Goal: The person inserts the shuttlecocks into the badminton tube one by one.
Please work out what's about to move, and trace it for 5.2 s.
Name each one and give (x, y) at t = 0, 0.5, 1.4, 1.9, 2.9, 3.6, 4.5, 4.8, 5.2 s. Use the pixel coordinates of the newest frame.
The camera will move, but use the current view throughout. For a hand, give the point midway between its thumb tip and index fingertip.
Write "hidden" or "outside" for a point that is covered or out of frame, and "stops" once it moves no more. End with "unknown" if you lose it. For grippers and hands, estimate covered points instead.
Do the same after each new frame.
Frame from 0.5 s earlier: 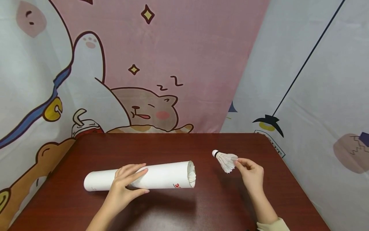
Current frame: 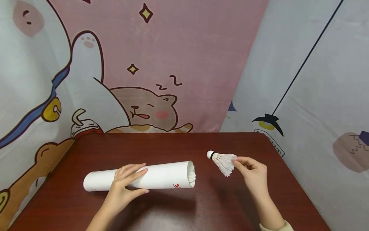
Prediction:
white badminton tube: (140, 178) (140, 177) (140, 178) (140, 178) (140, 177) (140, 178) (138, 175) (137, 174) (134, 173)
white feather shuttlecock: (223, 162) (218, 168) (202, 175) (196, 177) (192, 176) hidden hidden hidden hidden
left hand: (151, 182) (151, 182) (151, 182) (152, 182) (152, 182) (153, 182) (150, 179) (149, 177) (148, 175)
right hand: (239, 161) (234, 164) (218, 170) (208, 170) (196, 172) (193, 176) (208, 166) (214, 163) (223, 161)

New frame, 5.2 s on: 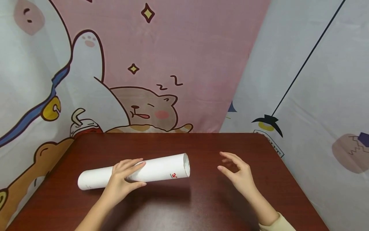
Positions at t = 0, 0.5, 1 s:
right hand: (223, 161) (232, 162) (237, 165)

